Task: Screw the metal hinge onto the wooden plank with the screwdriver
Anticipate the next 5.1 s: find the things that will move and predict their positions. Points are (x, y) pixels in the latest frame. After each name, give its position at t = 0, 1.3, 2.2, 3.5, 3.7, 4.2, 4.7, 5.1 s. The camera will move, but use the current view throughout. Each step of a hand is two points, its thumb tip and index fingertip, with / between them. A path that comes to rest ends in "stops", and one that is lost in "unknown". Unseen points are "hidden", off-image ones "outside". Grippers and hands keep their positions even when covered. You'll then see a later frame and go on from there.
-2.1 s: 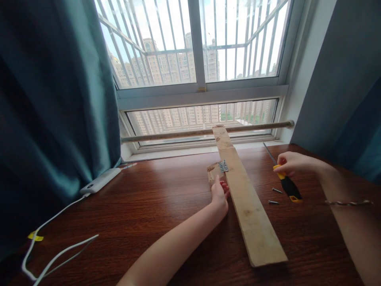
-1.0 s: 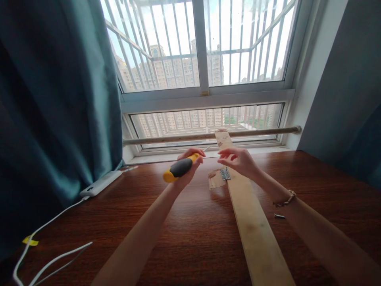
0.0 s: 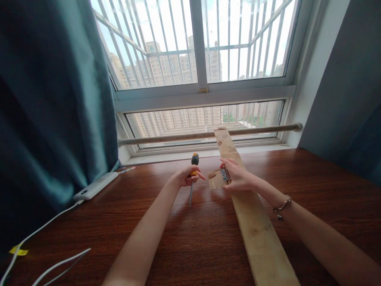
yellow and black screwdriver: (194, 168) (199, 166) (190, 151) (191, 150) (192, 149) (196, 131) (198, 136) (198, 136)
left hand: (202, 171)/(205, 179) (208, 171)/(200, 176) (207, 149)/(204, 153) (210, 151)/(205, 153) (212, 153)/(208, 152) (208, 138)/(203, 134) (210, 143)/(203, 137) (211, 143)/(203, 137)

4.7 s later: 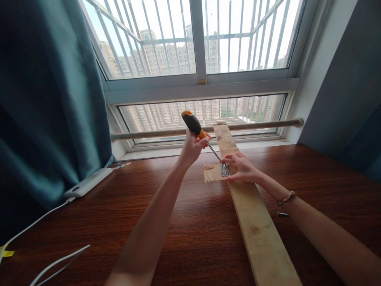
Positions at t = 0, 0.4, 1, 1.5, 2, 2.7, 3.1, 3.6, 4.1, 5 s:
left hand: (210, 138)/(202, 131) (210, 138)/(202, 131) (218, 140)/(209, 133) (217, 140)/(208, 131) (217, 141)/(208, 133) (215, 140)/(206, 132) stops

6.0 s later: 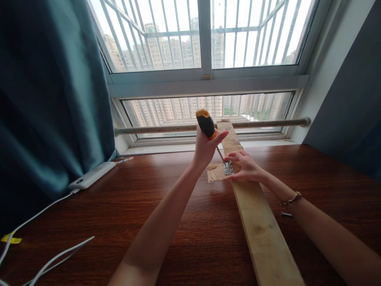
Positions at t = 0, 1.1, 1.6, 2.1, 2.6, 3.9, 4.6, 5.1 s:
yellow and black screwdriver: (209, 130) (206, 155) (204, 154) (184, 134) (198, 129) (221, 153) (211, 146) (198, 130)
left hand: (228, 131)/(214, 130) (215, 166)/(210, 163) (214, 162)/(211, 160) (198, 136)/(194, 137) (214, 121)/(207, 127) (237, 161)/(231, 159) (227, 150)/(221, 149) (212, 123)/(207, 131)

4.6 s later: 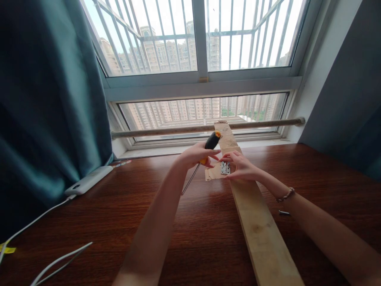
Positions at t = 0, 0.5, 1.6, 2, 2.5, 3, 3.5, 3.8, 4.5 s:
yellow and black screwdriver: (208, 148) (195, 132) (209, 132) (211, 133) (217, 127) (218, 127) (222, 128) (226, 134) (226, 133)
left hand: (224, 151)/(218, 151) (208, 126)/(204, 133) (221, 135)/(208, 132) (223, 135)/(215, 134) (224, 132)/(219, 122) (223, 134)/(220, 121) (227, 137)/(225, 120) (234, 144)/(230, 134) (235, 144)/(233, 137)

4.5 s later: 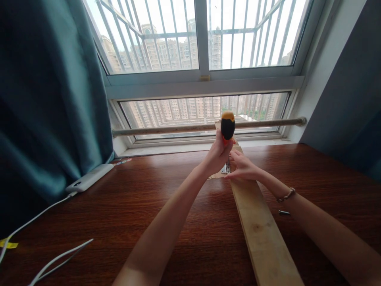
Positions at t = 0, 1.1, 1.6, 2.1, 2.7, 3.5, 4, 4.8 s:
yellow and black screwdriver: (227, 132) (195, 104) (202, 177) (200, 176) (198, 179) (200, 178) stops
metal screw: (285, 213) (285, 213) (285, 213) (285, 213) (285, 213) (259, 183) (228, 169) (228, 171)
left hand: (236, 143)/(233, 136) (205, 120)/(204, 116) (208, 173)/(205, 173) (211, 177)/(206, 175) (205, 180)/(204, 178) (210, 180)/(207, 178) (206, 178)/(204, 176) (206, 177)/(204, 175)
right hand: (224, 178)/(222, 159) (226, 179)/(223, 159) (226, 181)/(221, 158) (228, 176)/(224, 153) (279, 192)/(279, 192) (259, 182)/(258, 180) (227, 169)/(227, 169) (225, 174)/(228, 175)

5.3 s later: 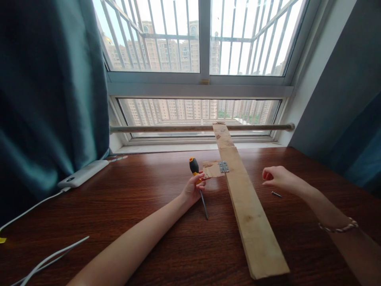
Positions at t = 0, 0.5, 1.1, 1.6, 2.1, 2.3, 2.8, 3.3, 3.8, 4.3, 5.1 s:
yellow and black screwdriver: (196, 173) (196, 173) (196, 173) (196, 173) (196, 172) (197, 172) (189, 173) (188, 134) (195, 137) (202, 134) (216, 136)
metal screw: (277, 195) (270, 189) (230, 167) (227, 168) hidden hidden hidden hidden hidden hidden hidden
left hand: (204, 174)/(202, 172) (204, 174)/(202, 172) (204, 174)/(202, 172) (204, 174)/(202, 172) (203, 174)/(202, 172) (204, 174)/(202, 172) (196, 167)/(197, 171) (203, 129)/(195, 141) (213, 134)/(203, 145) (218, 134)/(213, 142) (229, 146)/(225, 139)
right hand: (263, 184)/(265, 181) (271, 188)/(271, 189) (230, 167)/(230, 167) (227, 170)/(228, 167) (223, 176)/(221, 158) stops

